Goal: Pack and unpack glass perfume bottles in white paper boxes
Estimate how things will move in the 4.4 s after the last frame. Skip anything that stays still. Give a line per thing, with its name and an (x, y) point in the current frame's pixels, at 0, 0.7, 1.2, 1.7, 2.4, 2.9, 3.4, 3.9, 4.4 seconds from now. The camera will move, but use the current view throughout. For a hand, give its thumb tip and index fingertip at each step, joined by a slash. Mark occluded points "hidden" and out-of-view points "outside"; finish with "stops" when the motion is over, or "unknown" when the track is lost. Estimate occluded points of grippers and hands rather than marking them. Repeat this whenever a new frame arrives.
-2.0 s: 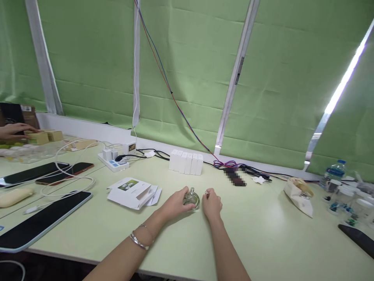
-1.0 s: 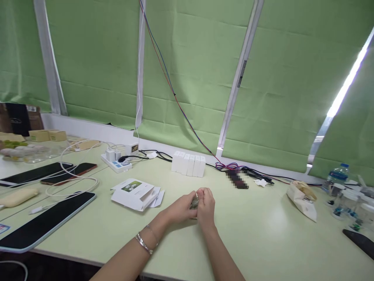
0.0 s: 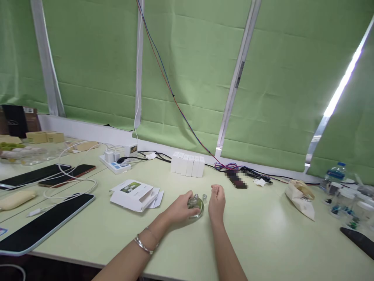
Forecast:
round glass perfume bottle: (196, 206) (180, 183) (164, 176) (164, 176) (164, 176) (164, 176) (164, 176) (165, 176) (152, 173)
small clear perfume cap: (205, 197) (205, 197) (205, 197) (202, 200) hidden hidden hidden (155, 181) (155, 181)
left hand: (198, 210)/(191, 204) (179, 186)/(179, 181) (189, 181)/(192, 172) (199, 203)/(203, 204) (186, 196)/(190, 198) (164, 184)/(167, 184) (148, 184)/(151, 184) (163, 176)/(167, 168) (164, 164)/(164, 156)
right hand: (215, 188)/(210, 190) (212, 196)/(209, 200) (211, 194)/(209, 193) (206, 206)/(204, 200) (209, 203)/(207, 196) (208, 203)/(206, 197) stops

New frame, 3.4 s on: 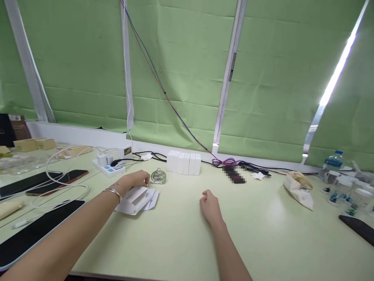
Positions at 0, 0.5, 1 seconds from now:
round glass perfume bottle: (158, 177) (160, 177) (146, 174)
left hand: (143, 186)/(146, 186) (158, 177)/(162, 168) (158, 164)/(158, 156)

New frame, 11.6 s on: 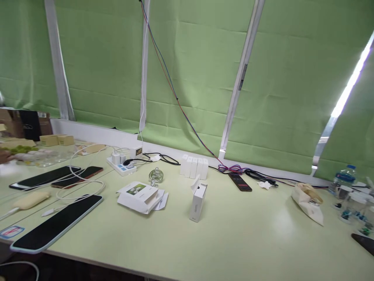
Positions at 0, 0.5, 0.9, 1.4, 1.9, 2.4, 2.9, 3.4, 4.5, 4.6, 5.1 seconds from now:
white paper perfume box with flower picture: (198, 202) (198, 202) (198, 203) (199, 197) (199, 196) (199, 195) (199, 197) (199, 197) (199, 198) (199, 198) (217, 189)

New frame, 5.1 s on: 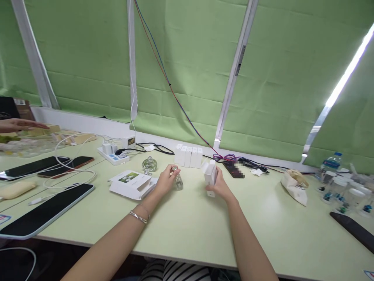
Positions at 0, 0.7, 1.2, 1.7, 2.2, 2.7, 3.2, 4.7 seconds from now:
white paper perfume box with flower picture: (210, 177) (199, 175) (197, 175) (223, 171) (205, 171) (198, 169) (199, 169) (203, 168)
round glass perfume bottle: (177, 180) (183, 173) stops
white cardboard box insert: hidden hidden (191, 175) (182, 198) (185, 207) stops
small clear perfume cap: (174, 169) (184, 166) stops
left hand: (179, 170)/(178, 170) (181, 179)/(179, 172) (190, 178)/(188, 178) (182, 175)/(180, 177) (192, 178)/(195, 174) (193, 181)/(191, 171) (191, 183)/(191, 166) (193, 185)/(196, 170)
right hand: (207, 188)/(214, 167) (195, 189)/(205, 166) (206, 182)/(204, 165) (216, 171)/(230, 165) (209, 175)/(204, 168) (204, 172)/(205, 169) (205, 171)/(204, 169) (210, 167)/(207, 170)

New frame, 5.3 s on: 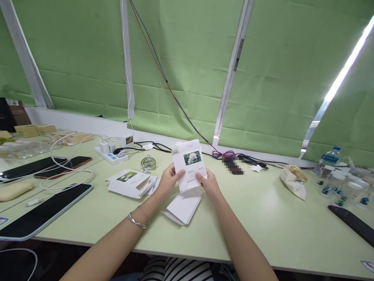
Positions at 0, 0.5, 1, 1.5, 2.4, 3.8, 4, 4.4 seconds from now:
white paper perfume box with flower picture: (191, 165) (219, 160) (203, 175) (186, 193) (181, 200) stops
small clear perfume cap: (182, 161) (182, 161) (182, 161) (182, 161) (182, 162) (189, 167) (192, 163) (195, 176)
left hand: (186, 169)/(185, 164) (193, 208)/(196, 198) (191, 192)/(192, 190) unknown
right hand: (197, 171)/(199, 169) (224, 167)/(225, 167) (203, 172)/(202, 174) (193, 187)/(194, 189) (184, 181)/(184, 173) (186, 169)/(186, 167) (189, 165)/(189, 163) (195, 175)/(195, 172)

